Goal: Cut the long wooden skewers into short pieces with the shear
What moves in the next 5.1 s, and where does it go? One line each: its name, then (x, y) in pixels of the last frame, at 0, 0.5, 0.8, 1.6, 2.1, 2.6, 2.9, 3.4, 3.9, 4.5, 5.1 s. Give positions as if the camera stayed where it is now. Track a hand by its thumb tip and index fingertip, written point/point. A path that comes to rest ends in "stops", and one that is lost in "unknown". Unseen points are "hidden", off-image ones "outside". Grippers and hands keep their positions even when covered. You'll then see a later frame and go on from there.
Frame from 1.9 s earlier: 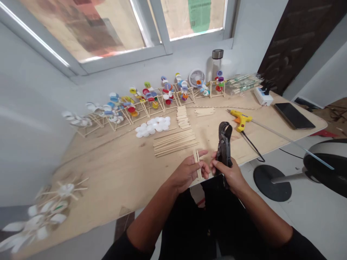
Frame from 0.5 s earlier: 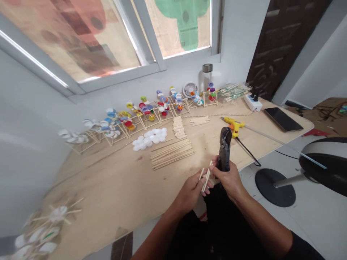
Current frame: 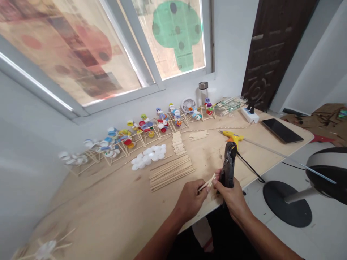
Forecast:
black cutting shear: (229, 165) (232, 167) (232, 167) (231, 167) (228, 167) (201, 171) (206, 171) (209, 172) (208, 172) (206, 172) (208, 205)
long wooden skewer: hidden hidden hidden (175, 179) (171, 184) (189, 196) (191, 194) (193, 195) (194, 195) (193, 190) (178, 184)
left hand: (208, 186)/(204, 196) (199, 140)/(198, 141) (194, 158)/(196, 158) (164, 189)/(167, 186) (167, 192)/(169, 194) (185, 209)/(191, 215) (186, 208)/(194, 213) (188, 208)/(196, 214) (189, 207)/(196, 214) (186, 208)/(192, 215) (166, 207)/(174, 213)
right hand: (213, 179)/(216, 173) (217, 175)/(219, 170) (217, 175)/(220, 171) (216, 177)/(219, 171) (212, 180)/(216, 172) (186, 190)/(190, 181) (190, 187)/(194, 179) (192, 188)/(196, 179) (192, 188)/(196, 179) (192, 189)/(196, 180) (205, 229)/(204, 219)

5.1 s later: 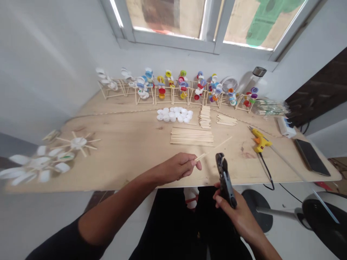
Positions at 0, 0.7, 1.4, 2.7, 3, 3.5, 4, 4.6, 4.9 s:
black cutting shear: (226, 181) (217, 177) (216, 177) (216, 177) (216, 177) (217, 178) (216, 180) (212, 175) (210, 172)
long wooden skewer: (211, 151) (218, 159) (219, 162) (219, 162) (218, 163) (218, 163) (220, 164) (218, 159) (216, 157)
left hand: (199, 163)/(201, 172) (202, 167)/(203, 176) (202, 168)/(204, 177) (202, 167)/(203, 177) (201, 168)/(203, 177) (203, 167)/(203, 176) (202, 171)/(200, 177) (196, 167)/(204, 158) (199, 163)/(203, 157)
right hand: (218, 196)/(216, 189) (211, 192)/(210, 187) (212, 192)/(210, 188) (211, 191)/(209, 187) (211, 192)/(209, 189) (211, 191)/(212, 194) (210, 191)/(213, 198) (207, 186)/(208, 189) (207, 183)/(207, 188)

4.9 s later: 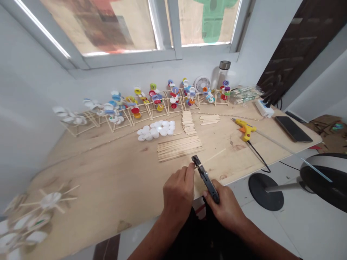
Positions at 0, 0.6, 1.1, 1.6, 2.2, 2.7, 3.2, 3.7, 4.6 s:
black cutting shear: (205, 178) (208, 181) (209, 183) (208, 185) (206, 183) (202, 177) (204, 181) (204, 183) (204, 184)
long wooden skewer: (206, 162) (211, 163) (212, 165) (212, 168) (208, 165) (203, 160) (205, 165) (204, 168) (204, 168)
left hand: (190, 175)/(193, 167) (193, 175)/(197, 167) (196, 175)/(198, 170) (198, 179)/(199, 184) (195, 175)/(190, 186) (189, 171)/(192, 164) (190, 177)/(195, 177) (191, 177)/(194, 183) (193, 177)/(191, 189)
right hand: (205, 191)/(207, 195) (207, 196)/(208, 197) (209, 200)/(208, 200) (211, 200)/(212, 200) (209, 197)/(212, 198) (204, 190)/(207, 192) (209, 195)/(209, 193) stops

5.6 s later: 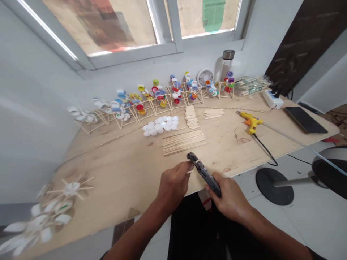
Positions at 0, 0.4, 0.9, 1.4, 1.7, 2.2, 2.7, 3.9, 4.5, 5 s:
black cutting shear: (204, 174) (200, 171) (197, 168) (194, 168) (205, 163) (247, 154) (249, 156) (243, 158) stops
long wooden skewer: (202, 157) (197, 155) (195, 153) hidden hidden hidden hidden hidden hidden hidden
short wooden skewer piece: hidden hidden hidden (210, 140) (210, 140) (217, 144) hidden hidden hidden hidden
left hand: (188, 171)/(194, 168) (183, 169)/(189, 162) (182, 163)/(186, 161) (182, 162)/(184, 160) (187, 158)/(189, 156) (216, 144)/(214, 146) (219, 138)/(218, 140) (182, 152)/(183, 148) (181, 158)/(186, 158) (183, 158)/(186, 158)
right hand: (208, 186)/(211, 188) (203, 182)/(206, 183) (202, 178)/(202, 179) (201, 175)/(202, 178) (206, 172)/(206, 175) (236, 161)/(234, 167) (238, 162)/(235, 169) (233, 168)/(231, 171) stops

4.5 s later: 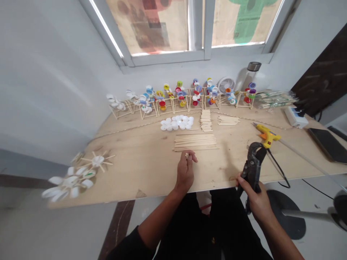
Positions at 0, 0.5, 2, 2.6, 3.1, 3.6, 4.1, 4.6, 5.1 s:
black cutting shear: (253, 170) (252, 170) (251, 170) (251, 169) (231, 168) (229, 168) (230, 170) (231, 171) (235, 172)
bunch of short wooden sticks: (187, 155) (187, 155) (193, 163) (196, 165) (203, 169) (204, 170) (205, 171) (206, 171) (211, 171)
left hand: (191, 156)/(195, 157) (193, 157)/(195, 158) (197, 159)/(197, 156) (200, 161)/(201, 159) (207, 165)/(208, 163) (208, 164)/(208, 163) (209, 166)/(208, 164) (210, 166)/(210, 165) (214, 169)/(214, 167)
right hand: (239, 177)/(237, 179) (239, 178)/(237, 181) (237, 178)/(236, 181) (236, 178)/(236, 181) (220, 181)/(218, 180) (216, 181)/(215, 181) (216, 182)/(216, 183) (215, 182)/(216, 183) (219, 181)/(219, 182)

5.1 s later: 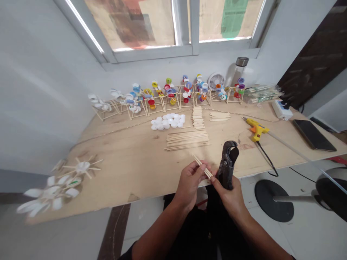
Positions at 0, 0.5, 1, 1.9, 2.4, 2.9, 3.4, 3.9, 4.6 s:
black cutting shear: (227, 167) (235, 164) (247, 161) (251, 160) (250, 159) (249, 159) (249, 160) (242, 165) (211, 157)
bunch of short wooden sticks: (203, 168) (204, 151) hidden hidden hidden hidden hidden hidden hidden
long wooden skewer: hidden hidden hidden (190, 148) (190, 148) (189, 148) (177, 135) (185, 144) (185, 150)
left hand: (206, 165)/(207, 163) (210, 152)/(210, 155) (220, 124)/(219, 126) (180, 143)/(178, 147) (177, 149)/(180, 151) (179, 151)/(180, 154) (176, 155)/(177, 157) (187, 167)/(190, 162) (187, 172)/(191, 172)
right hand: (212, 177)/(212, 177) (221, 170)/(220, 169) (234, 164)/(230, 164) (234, 165)/(232, 163) (232, 165)/(232, 163) (231, 165)/(231, 162) (229, 167)/(229, 163) (225, 174)/(225, 168) (198, 173)/(198, 167)

